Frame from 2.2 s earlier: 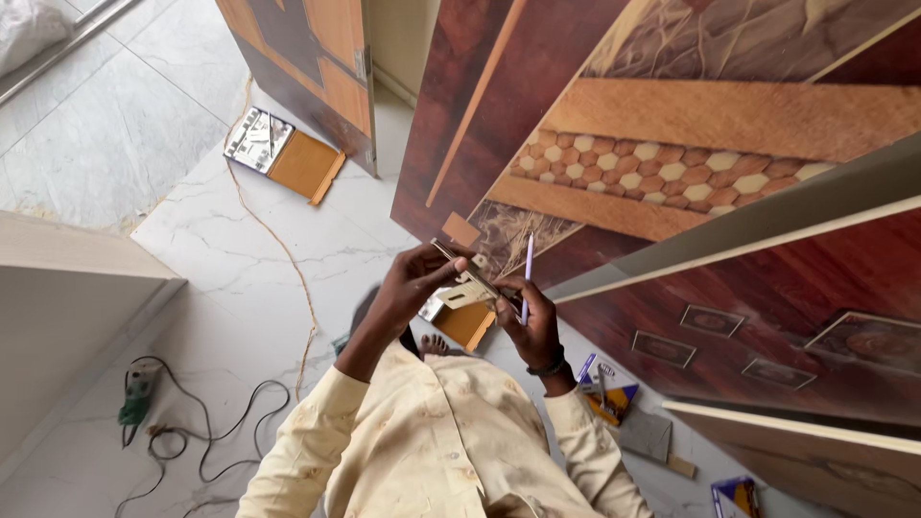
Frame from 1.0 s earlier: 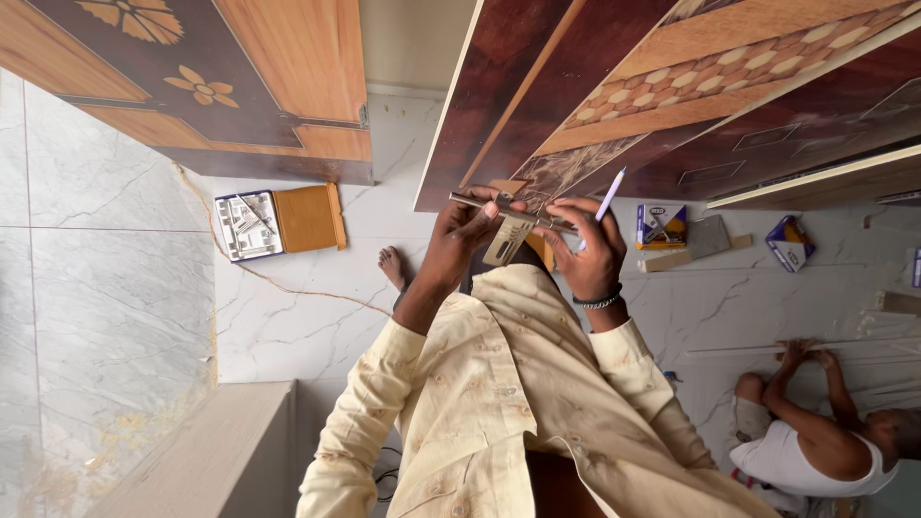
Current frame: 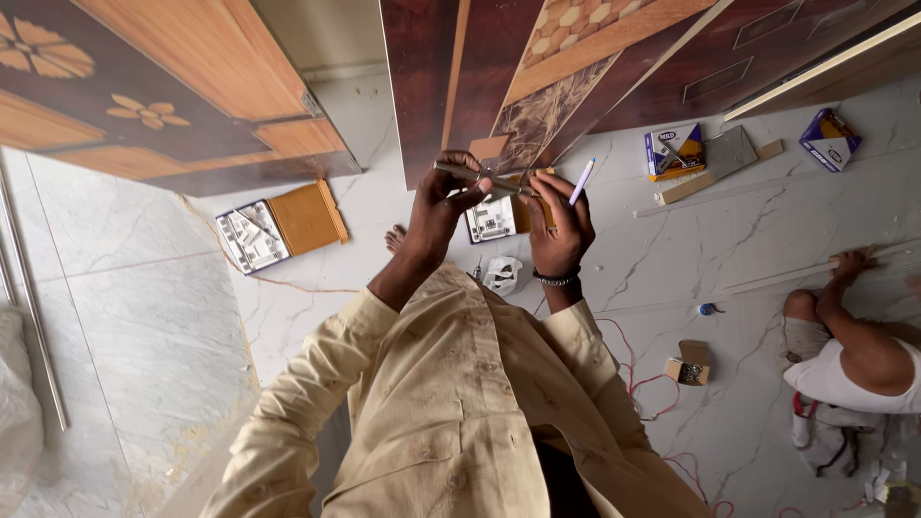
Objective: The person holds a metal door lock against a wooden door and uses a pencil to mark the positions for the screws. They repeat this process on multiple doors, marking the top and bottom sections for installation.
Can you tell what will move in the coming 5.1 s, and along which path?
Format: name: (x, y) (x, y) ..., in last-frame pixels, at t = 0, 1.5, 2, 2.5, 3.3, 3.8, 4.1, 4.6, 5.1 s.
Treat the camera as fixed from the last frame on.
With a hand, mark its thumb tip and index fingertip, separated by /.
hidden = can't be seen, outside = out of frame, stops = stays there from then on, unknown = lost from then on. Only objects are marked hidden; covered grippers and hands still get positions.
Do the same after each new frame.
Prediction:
metal sliding door bolt: (497, 181) outside outside outside outside outside stops
lavender pencil: (578, 189) outside outside outside outside outside outside stops
left hand: (486, 185)/(473, 172) outside outside outside outside outside outside outside outside
right hand: (527, 192)/(535, 176) outside outside outside outside outside outside stops

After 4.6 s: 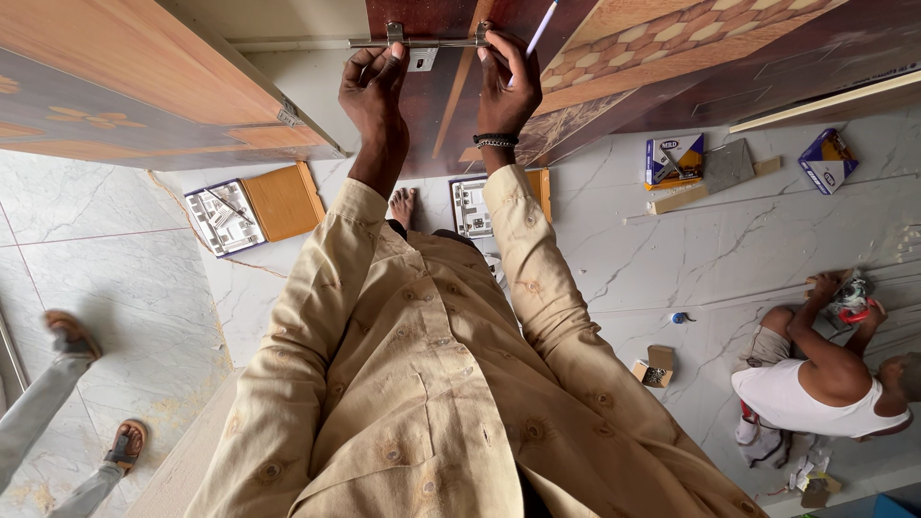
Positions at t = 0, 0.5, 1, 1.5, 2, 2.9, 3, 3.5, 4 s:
left hand: (397, 28)/(382, 28) (400, 27)/(375, 24) (407, 29)/(384, 27) (413, 30)/(392, 30) (414, 35)/(396, 37) (412, 27)/(401, 36) (416, 30)/(403, 38) (429, 34)/(361, 30) (432, 60)/(383, 26)
right hand: (481, 18)/outside (478, 17)/outside (483, 15)/outside (489, 16)/outside (491, 19)/(497, 1) (487, 13)/outside (487, 12)/outside (485, 15)/outside (490, 39)/(497, 26)

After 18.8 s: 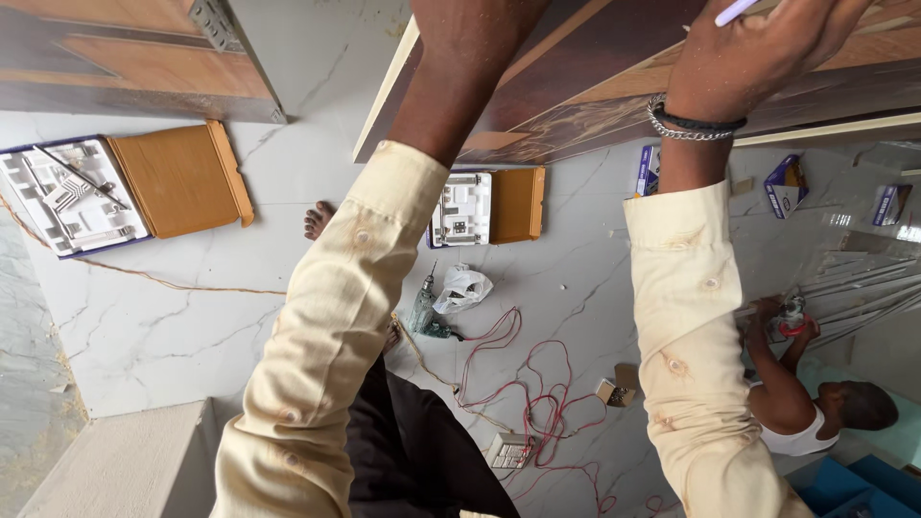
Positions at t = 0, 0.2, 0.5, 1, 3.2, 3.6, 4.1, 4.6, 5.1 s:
metal sliding door bolt: hidden hidden (532, 138) (481, 312) hidden hidden (449, 205) stops
lavender pencil: (737, 9) (725, 56) (660, 174) (577, 327) (440, 410) (466, 416) (430, 370) (181, 231) (121, 157)
right hand: outside (694, 15)/(709, 3) (604, 161)/(622, 151) (549, 321)/(553, 311) (430, 400)/(421, 397) (451, 406)/(446, 399) (405, 370)/(405, 364) (165, 260)/(167, 251) (115, 188)/(115, 176)

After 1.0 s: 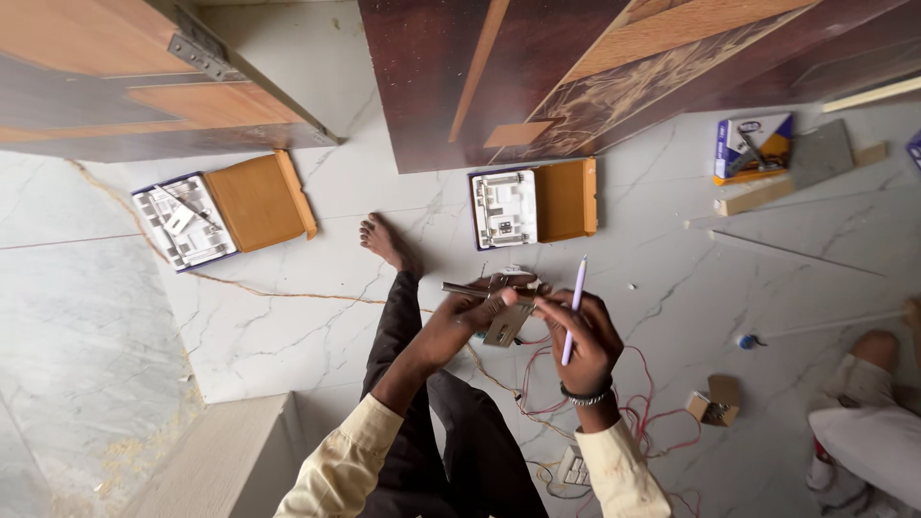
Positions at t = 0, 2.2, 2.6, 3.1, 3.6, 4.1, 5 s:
metal sliding door bolt: (504, 304) hidden hidden (493, 203) stops
lavender pencil: (574, 309) (480, 408) (507, 415) (458, 364) (246, 242) (212, 187) (52, 238)
metal sliding door bolt: (184, 213) hidden hidden hidden hidden (182, 218) (8, 301)
left hand: (509, 296)/(528, 286) (433, 235)/(435, 237) (365, 294)/(370, 295) (294, 375)/(301, 371) (203, 393)/(217, 383) (110, 391)/(127, 384) outside/(10, 395)
right hand: (546, 305)/(542, 291) (470, 396)/(463, 394) (489, 404)/(487, 397) (433, 363)/(436, 358) (237, 267)/(238, 259) (211, 213)/(210, 203) (79, 283)/(59, 275)

